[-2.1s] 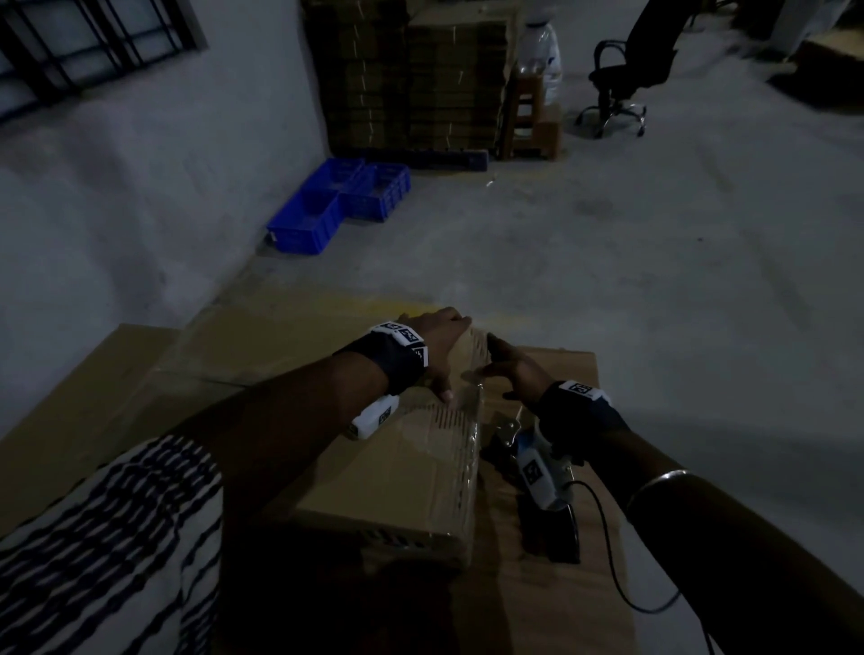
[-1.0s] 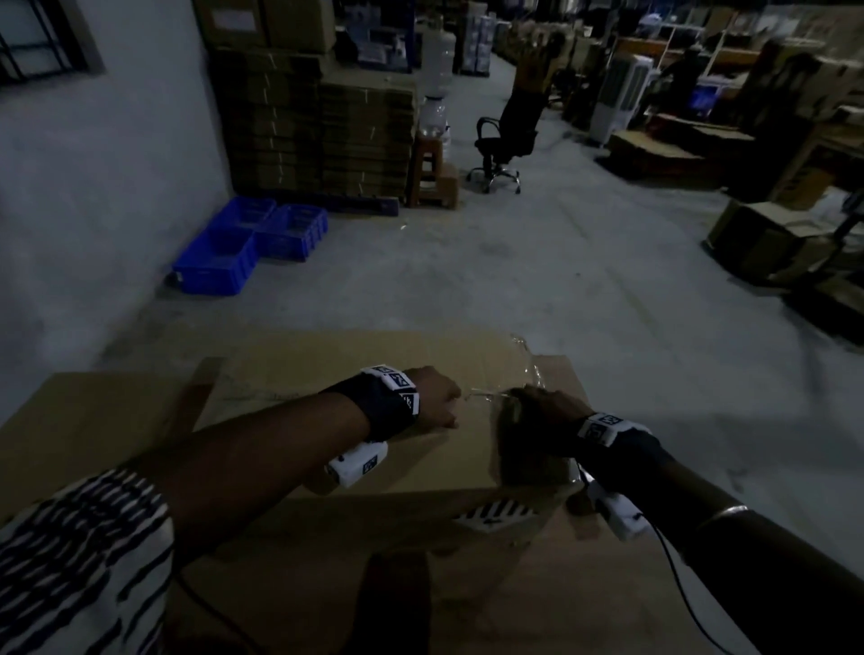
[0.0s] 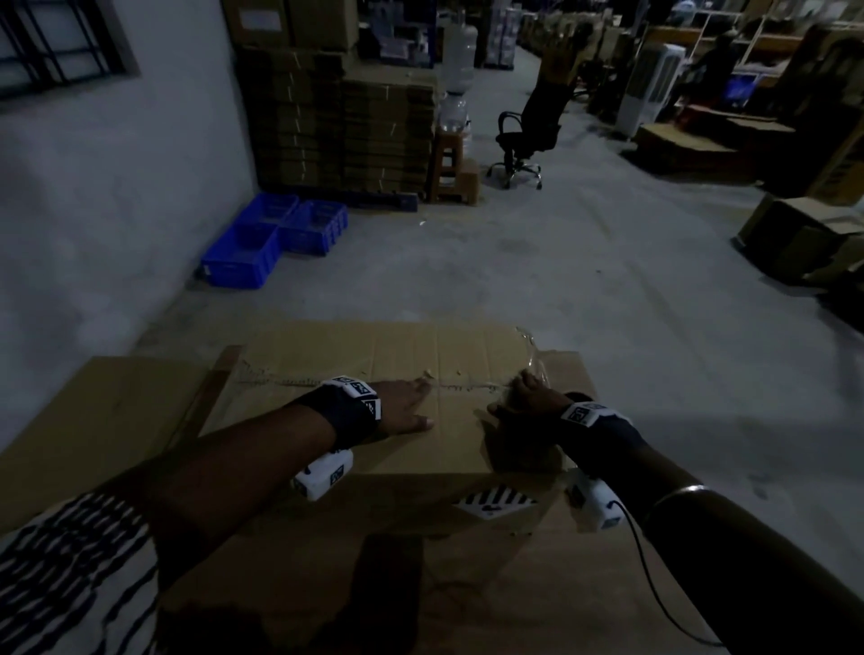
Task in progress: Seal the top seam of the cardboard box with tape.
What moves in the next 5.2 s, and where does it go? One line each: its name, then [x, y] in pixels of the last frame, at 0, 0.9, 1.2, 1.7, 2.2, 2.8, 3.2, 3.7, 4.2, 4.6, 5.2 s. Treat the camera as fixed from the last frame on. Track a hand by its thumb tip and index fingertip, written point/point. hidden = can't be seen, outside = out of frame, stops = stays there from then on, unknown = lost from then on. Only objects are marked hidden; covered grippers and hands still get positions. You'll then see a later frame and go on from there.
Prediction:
cardboard box with labels and clear tape: [389, 412] [386, 416] [381, 418] [372, 414] [375, 415] [373, 412] [370, 413] [368, 411] [357, 412] [325, 396] [350, 414]
left hand: [431, 419]/[425, 377] [323, 418]/[328, 376] [324, 420]/[330, 378] [275, 423]/[287, 376] [253, 410]/[265, 367] [246, 419]/[268, 381] [234, 400]/[262, 375] [226, 395]/[253, 364] [217, 398]/[242, 364] [181, 420]/[209, 381] [265, 495]/[254, 461]
right hand: [494, 408]/[522, 378] [477, 405]/[524, 375] [440, 409]/[499, 379] [402, 410]/[463, 379] [380, 415]/[436, 386] [323, 417]/[383, 383] [279, 422]/[341, 382] [241, 427]/[296, 384] [174, 460]/[262, 392] [196, 475]/[242, 401] [321, 508]/[316, 448]

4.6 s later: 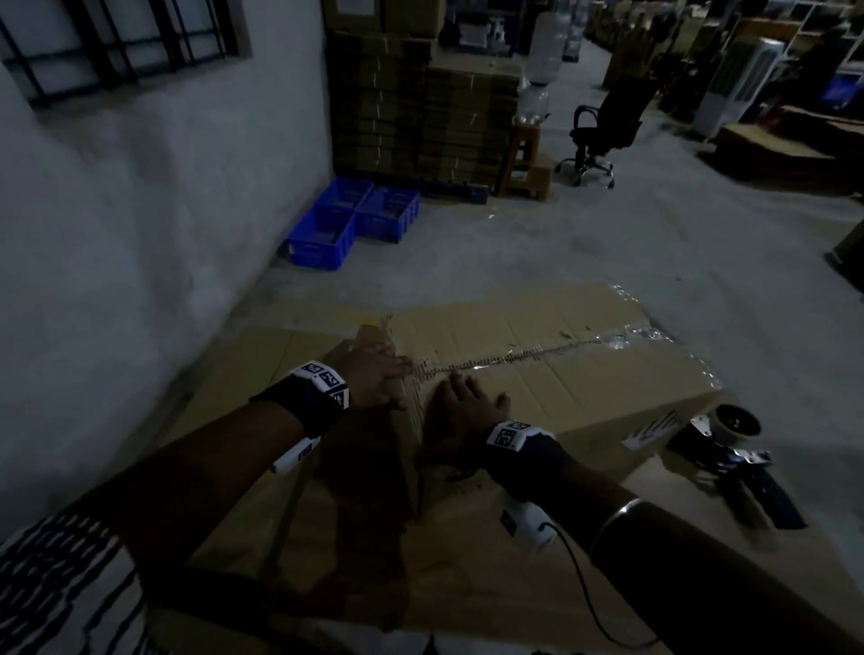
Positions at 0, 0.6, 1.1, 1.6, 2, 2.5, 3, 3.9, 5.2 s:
cardboard box with labels and clear tape: [540, 385] [572, 405] [586, 405] [578, 401] [572, 399] [571, 398] [569, 398] [563, 392] [553, 389]
left hand: [404, 394]/[418, 359] [504, 476]/[480, 441] [573, 476]/[538, 457] [573, 469]/[541, 448] [568, 474]/[542, 450] [541, 456]/[544, 442] [522, 462]/[523, 427] [484, 451]/[492, 406] [452, 436]/[450, 428]
right hand: [420, 448]/[442, 381] [547, 494]/[525, 435] [657, 505]/[637, 461] [643, 493]/[642, 455] [649, 514]/[641, 446] [611, 485]/[597, 471] [586, 476]/[581, 466] [563, 476]/[572, 447] [520, 448]/[544, 438]

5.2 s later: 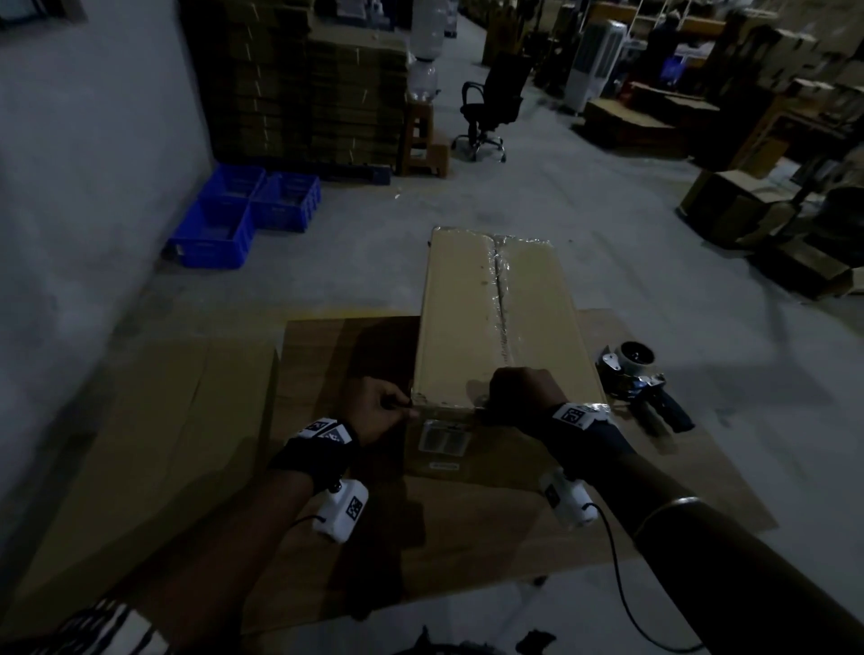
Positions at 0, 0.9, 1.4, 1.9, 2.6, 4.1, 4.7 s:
cardboard box with labels and clear tape: [499, 351] [499, 355] [501, 356] [500, 356] [516, 356] [527, 338] [770, 315]
left hand: [414, 414]/[410, 407] [428, 421]/[420, 397] [439, 413]/[419, 405] [425, 395]/[398, 423] [452, 396]/[430, 426] [496, 337]/[461, 350] [764, 314]/[683, 313]
right hand: [478, 411]/[497, 398] [476, 413]/[499, 399] [477, 413]/[500, 400] [492, 410]/[502, 400] [593, 421]/[583, 415] [595, 351]/[605, 367] outside

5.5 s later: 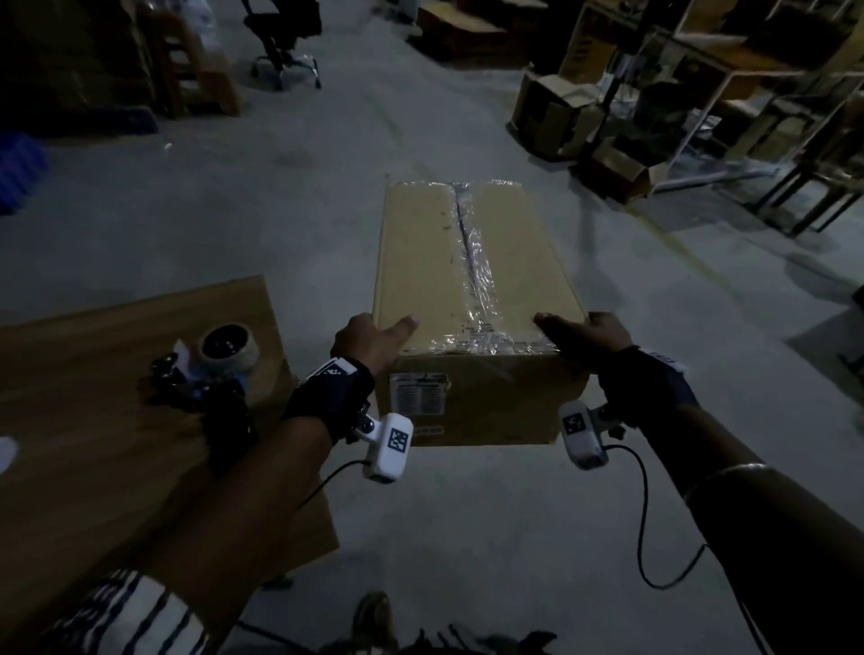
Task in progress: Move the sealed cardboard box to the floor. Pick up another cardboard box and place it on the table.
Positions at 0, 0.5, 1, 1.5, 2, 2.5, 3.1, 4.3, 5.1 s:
cardboard box with labels and clear tape: [475, 311] [449, 339] [406, 380] [388, 404] [389, 407] [389, 407] [389, 407] hidden hidden
left hand: [419, 310]/[389, 331] [422, 346]/[398, 364] [387, 413]/[374, 422] [377, 461]/[357, 464] [376, 461]/[359, 458] [398, 383]/[386, 380] [304, 451]/[285, 452] outside unknown
right hand: [534, 312]/[558, 342] [493, 337]/[505, 351] [441, 387]/[452, 393] [433, 445]/[438, 436] [433, 447]/[444, 437] [424, 371]/[424, 370] [326, 417]/[318, 414] outside outside

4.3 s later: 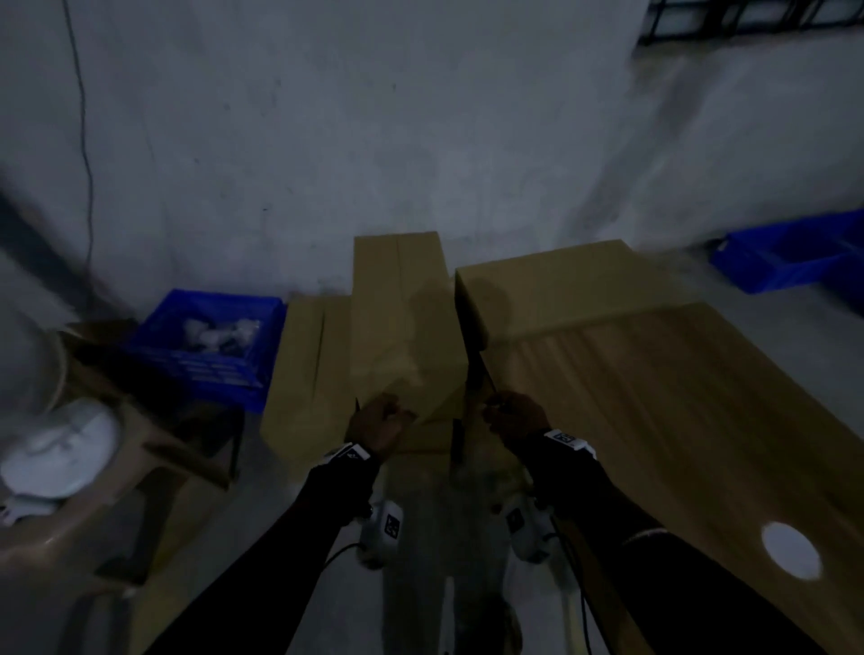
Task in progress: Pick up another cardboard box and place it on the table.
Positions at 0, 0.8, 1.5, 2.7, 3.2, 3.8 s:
plain cardboard box: [405, 324] [407, 316] [397, 300] [662, 334] [814, 494] [802, 486]
left hand: [411, 411]/[398, 398] [363, 330]/[343, 332] [364, 302]/[355, 311] [600, 294]/[599, 291] [757, 434]/[732, 426] [734, 411]/[718, 407]
right hand: [478, 410]/[483, 407] [438, 326]/[465, 316] [416, 300]/[441, 306] [733, 348]/[765, 390] outside outside

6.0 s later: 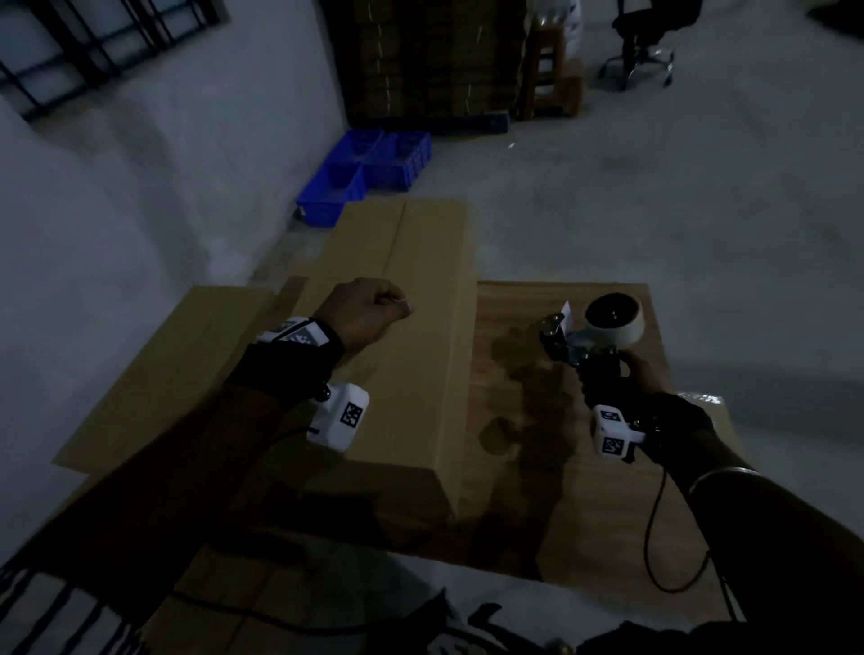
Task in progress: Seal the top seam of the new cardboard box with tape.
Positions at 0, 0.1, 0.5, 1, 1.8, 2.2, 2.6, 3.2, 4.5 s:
plain cardboard box: [378, 358] [377, 363] [413, 354] [427, 354] [442, 354] stops
handheld tape dispenser: hidden [585, 321] [518, 246] [435, 210] [427, 184] [424, 145] [403, 138] [410, 165] [423, 206]
left hand: [414, 305]/[404, 298] [381, 288]/[373, 285] [277, 293]/[266, 305] [289, 341]/[285, 338] [315, 263]/[316, 270] [369, 160]/[371, 182] [373, 146]/[382, 156] [397, 187]/[394, 194] [420, 208]/[406, 205]

